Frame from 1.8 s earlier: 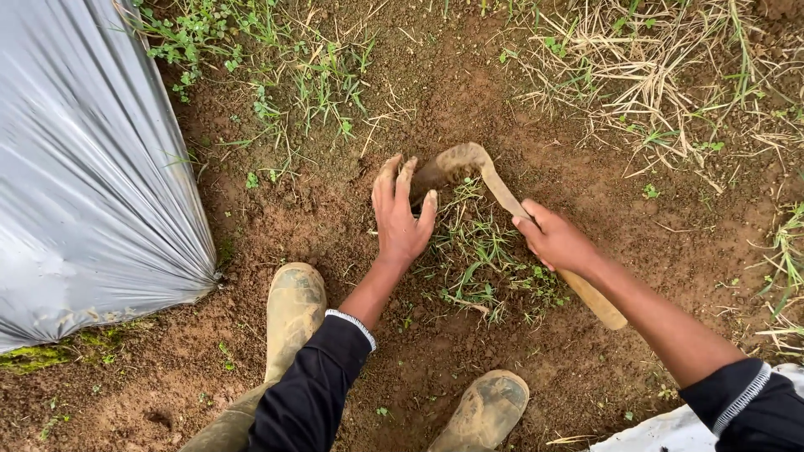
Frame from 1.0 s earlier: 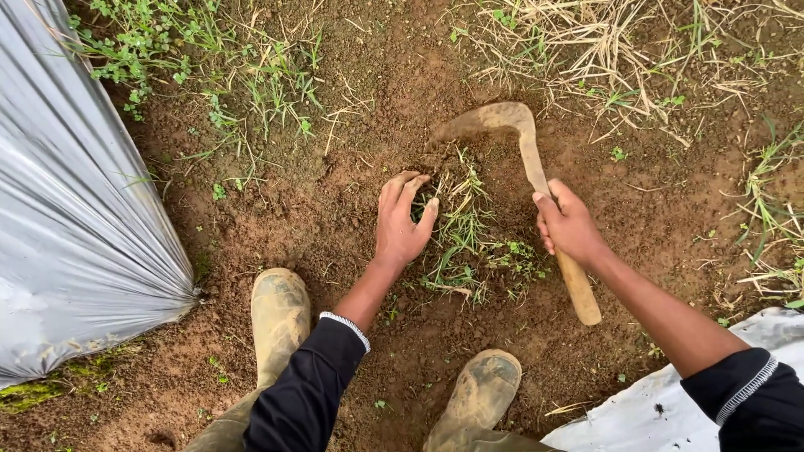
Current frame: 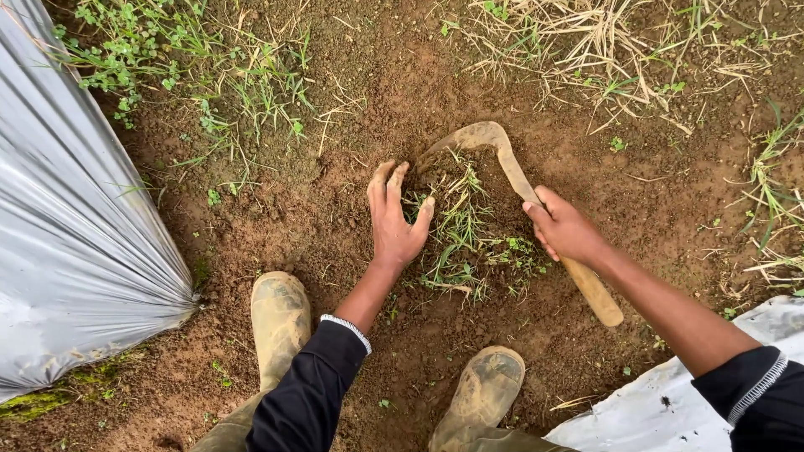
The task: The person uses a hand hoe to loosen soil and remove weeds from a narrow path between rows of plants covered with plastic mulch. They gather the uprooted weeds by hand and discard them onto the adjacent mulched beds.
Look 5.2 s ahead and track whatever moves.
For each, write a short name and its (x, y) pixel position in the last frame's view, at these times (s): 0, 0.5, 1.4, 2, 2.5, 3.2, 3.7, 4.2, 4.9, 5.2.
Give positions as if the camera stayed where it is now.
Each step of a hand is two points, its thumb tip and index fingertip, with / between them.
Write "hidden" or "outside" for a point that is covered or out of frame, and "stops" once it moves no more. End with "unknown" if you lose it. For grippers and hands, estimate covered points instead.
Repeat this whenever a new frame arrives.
curved hand hoe with wooden handle: (523, 188) (587, 184) (630, 184) (629, 186) (624, 186) (548, 170) (463, 231) (523, 159) (717, 133) (700, 124)
pile of uprooted green weeds: (460, 232) (470, 243) (453, 240) (429, 222) (425, 197) (428, 190) (397, 197) (392, 207) (375, 223) (375, 223)
left hand: (426, 198)/(407, 165) (462, 195)/(462, 165) (502, 281)/(525, 256) (538, 292)/(562, 267) (470, 308)/(504, 260) (453, 240)/(480, 190) (402, 236)/(416, 181) (434, 216)/(424, 152) (459, 200)/(455, 167) (466, 161)/(464, 125)
right hand: (534, 210)/(525, 209) (594, 213)/(592, 225) (622, 207)/(620, 212) (624, 207)/(621, 212) (618, 206)/(613, 207) (541, 192)/(531, 190) (468, 249)/(458, 234) (527, 185)/(519, 191) (690, 151)/(686, 152) (676, 144)/(671, 145)

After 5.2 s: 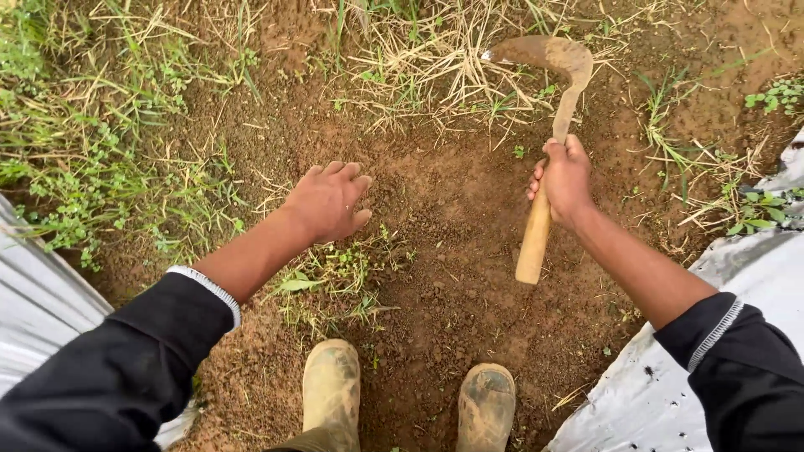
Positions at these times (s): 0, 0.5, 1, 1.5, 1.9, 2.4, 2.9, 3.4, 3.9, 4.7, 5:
curved hand hoe with wooden handle: (562, 123) (505, 121) (468, 117) (463, 140) (450, 148) (426, 191) (519, 180) (471, 194) (456, 196) (499, 204) (505, 203)
bunch of dry grass stalks: (440, 78) (440, 78) (440, 78) (389, 52) (381, 64) (368, 103) (377, 117) (380, 118) (377, 127) (365, 158) (373, 160)
left hand: (371, 218)/(365, 186) (374, 177)/(370, 139) (368, 179)/(372, 140) (369, 177)/(372, 139) (368, 164)/(366, 124) (377, 146)/(382, 109) (363, 164)/(361, 147) (369, 165)/(370, 128) (372, 169)/(369, 121) (358, 171)/(368, 151) (361, 177)/(365, 155)
right hand: (550, 144)/(546, 146) (486, 145)/(484, 140) (449, 134)/(446, 129) (447, 160)/(447, 154) (435, 166)/(435, 160) (415, 215)/(414, 207) (498, 191)/(496, 187) (450, 214)/(453, 206) (437, 219)/(443, 214) (475, 220)/(471, 211) (484, 217)/(482, 213)

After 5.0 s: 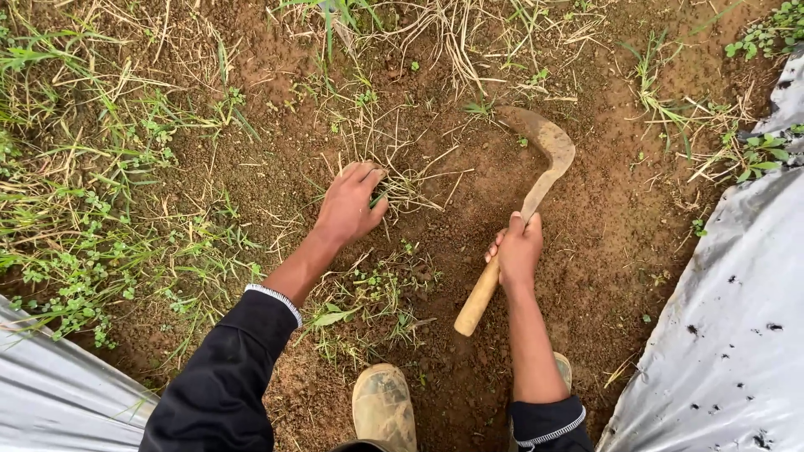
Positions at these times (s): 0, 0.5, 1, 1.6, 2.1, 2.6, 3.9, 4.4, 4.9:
curved hand hoe with wooden handle: (534, 198) (529, 201) (504, 234) (468, 241) (461, 140) (449, 149) (451, 174) (422, 162) (418, 186)
bunch of dry grass stalks: (400, 182) (401, 184) (398, 184) (383, 195) (390, 216) (389, 219) stops
left hand: (382, 200)/(381, 176) (383, 200)/(380, 175) (388, 202)/(381, 174) (372, 198)/(372, 178) (376, 208)/(372, 178) (374, 205)/(367, 176) (373, 213)/(364, 177) stops
right hand: (516, 217)/(512, 212) (513, 219)/(507, 217) (487, 255)/(485, 247) (452, 271)/(450, 259) (452, 163)/(445, 161) (444, 177)/(445, 169) (448, 203)/(444, 194) (418, 189)/(421, 179) (419, 214)/(420, 205)

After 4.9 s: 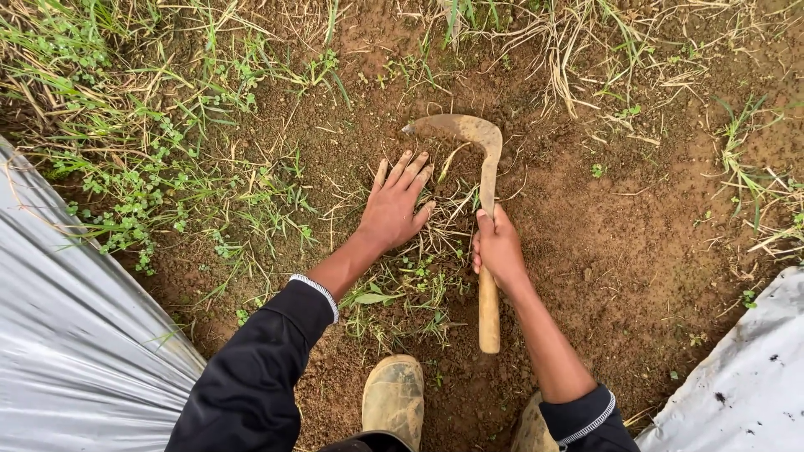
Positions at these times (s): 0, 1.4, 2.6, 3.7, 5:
curved hand hoe with wooden handle: (487, 188) (564, 202) (535, 218) (524, 205) (551, 229)
pile of uprooted green weeds: (404, 279) (404, 279) (404, 279) (420, 280) (420, 286)
left hand: (434, 205)/(432, 169) (433, 204)/(438, 183) (434, 194)/(428, 154) (415, 251)/(414, 240) (434, 242)/(433, 224)
right hand: (484, 216)/(482, 208) (547, 228)/(537, 223) (531, 242)/(528, 232) (516, 228)/(502, 229) (542, 251)/(537, 257)

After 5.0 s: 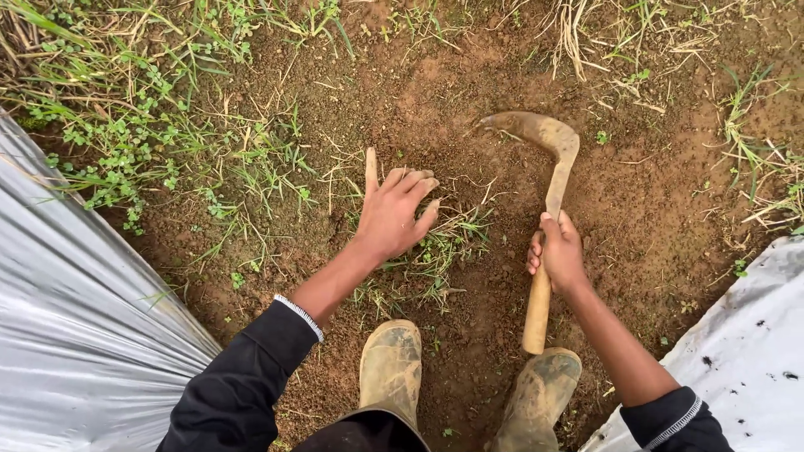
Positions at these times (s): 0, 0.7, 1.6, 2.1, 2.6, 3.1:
curved hand hoe with wooden handle: (555, 192) (496, 256) (419, 86) (353, 12) (352, 29) (392, 88)
left hand: (438, 203)/(437, 186) (433, 197)/(431, 159) (390, 196)/(386, 165) (298, 163)/(294, 124) (280, 169)/(281, 175) (302, 157)/(303, 170)
right hand: (545, 215)/(540, 221) (494, 278)/(487, 271) (432, 125)/(429, 131) (374, 45)/(368, 51) (378, 56)/(370, 61) (418, 105)/(413, 111)

